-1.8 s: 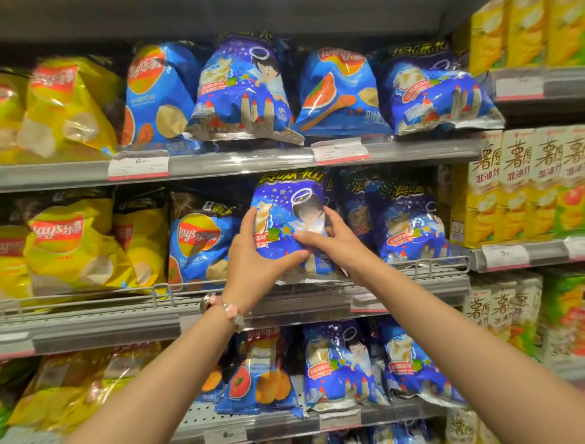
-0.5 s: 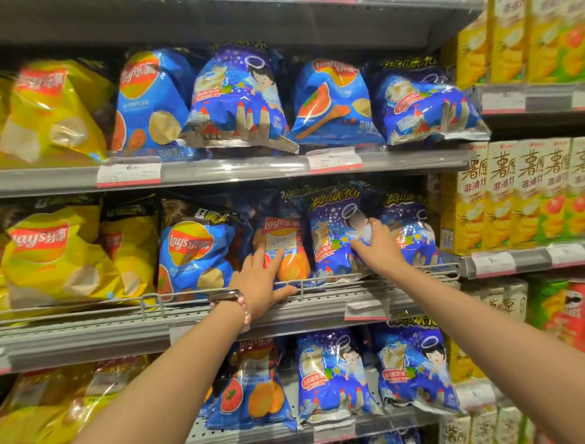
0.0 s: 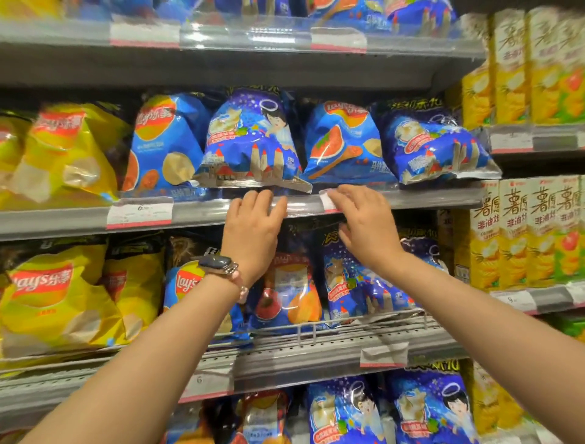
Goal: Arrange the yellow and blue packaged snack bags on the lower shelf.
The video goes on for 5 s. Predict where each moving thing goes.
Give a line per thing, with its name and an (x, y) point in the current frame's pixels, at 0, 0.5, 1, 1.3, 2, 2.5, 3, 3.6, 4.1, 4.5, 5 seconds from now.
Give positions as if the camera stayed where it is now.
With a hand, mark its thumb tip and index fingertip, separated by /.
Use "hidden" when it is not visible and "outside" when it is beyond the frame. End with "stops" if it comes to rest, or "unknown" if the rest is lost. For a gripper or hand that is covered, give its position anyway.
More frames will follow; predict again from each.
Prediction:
purple Lonely God snack bag: (250, 142) (250, 142) (250, 142) (254, 144) (256, 162) (260, 148) (257, 126) (267, 115) (238, 114) (242, 116) (268, 115)
blue Lay's chip bag: (346, 142) (346, 142) (346, 142) (342, 143) (338, 179) (347, 164) (338, 168) (336, 189) (297, 185) (288, 167) (276, 142)
left hand: (262, 225)/(277, 201) (285, 213)/(286, 195) (258, 205)/(278, 168) (269, 139)/(261, 127) (285, 139)/(205, 124) (286, 112)/(213, 111) (279, 79)/(216, 95) (270, 80)/(232, 78) (235, 66)/(187, 82) (243, 70)/(195, 89) (278, 59)/(221, 86)
right hand: (348, 225)/(335, 195) (342, 198)/(334, 191) (370, 257)/(341, 217) (347, 113)/(338, 118) (340, 140)/(347, 146) (351, 105)/(356, 129) (340, 117)/(351, 126) (326, 138)/(342, 140) (292, 131)/(290, 125) unknown

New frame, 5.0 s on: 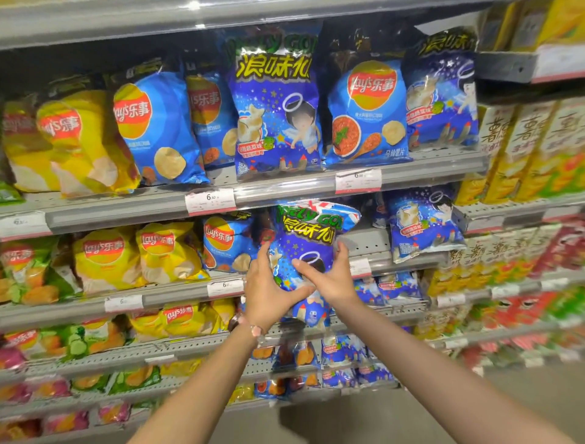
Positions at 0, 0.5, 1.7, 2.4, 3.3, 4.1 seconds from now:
purple Lonely God snack bag: (303, 259) (360, 255) (352, 231) stops
blue Lay's chip bag: (306, 236) (296, 230) (297, 233) (293, 237) stops
purple Lonely God snack bag: (422, 222) (422, 222) (422, 222) (422, 222) (420, 224) (406, 222)
left hand: (315, 287)/(271, 242) (336, 279)/(305, 240) (320, 250)/(287, 209) (320, 254)/(308, 208) (333, 274)/(329, 237) (332, 271)/(329, 231)
right hand: (290, 258)/(326, 240) (351, 254)/(382, 238) (353, 213)/(360, 207) (337, 238)/(346, 209) (401, 241)/(419, 202) (392, 233)/(405, 208)

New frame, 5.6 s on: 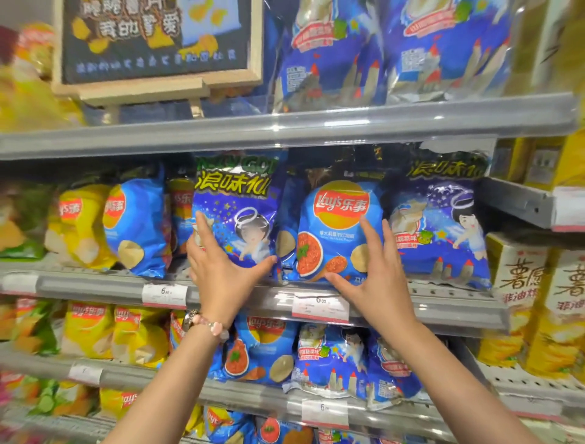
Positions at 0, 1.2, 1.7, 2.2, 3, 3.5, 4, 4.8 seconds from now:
purple Lonely God snack bag: (236, 212) (176, 215) (167, 220) (165, 221) (187, 250) (344, 244) (327, 245) (349, 218)
blue Lay's chip bag: (336, 229) (282, 218) (273, 221) (271, 227) (262, 227) (256, 226) (264, 224) (263, 228)
left hand: (278, 258)/(197, 212) (200, 246)/(134, 193) (199, 256)/(123, 199) (197, 266)/(125, 212) (123, 290)/(140, 241) (253, 268)/(227, 206) (279, 256)/(244, 198) (275, 260)/(241, 209)
right hand: (326, 271)/(359, 214) (259, 259)/(289, 224) (247, 251)/(266, 220) (243, 272)/(249, 249) (210, 266)/(232, 244) (352, 260)/(389, 237) (336, 277)/(360, 237) (359, 217)/(366, 205)

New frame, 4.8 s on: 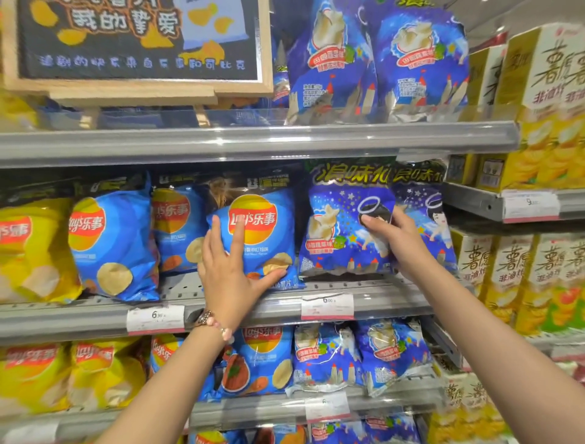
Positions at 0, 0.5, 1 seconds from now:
left hand: (284, 267)/(242, 218) (281, 267)/(266, 212) (287, 263)/(274, 208)
right hand: (359, 220)/(364, 209) (353, 225)/(383, 196) (327, 251)/(336, 213)

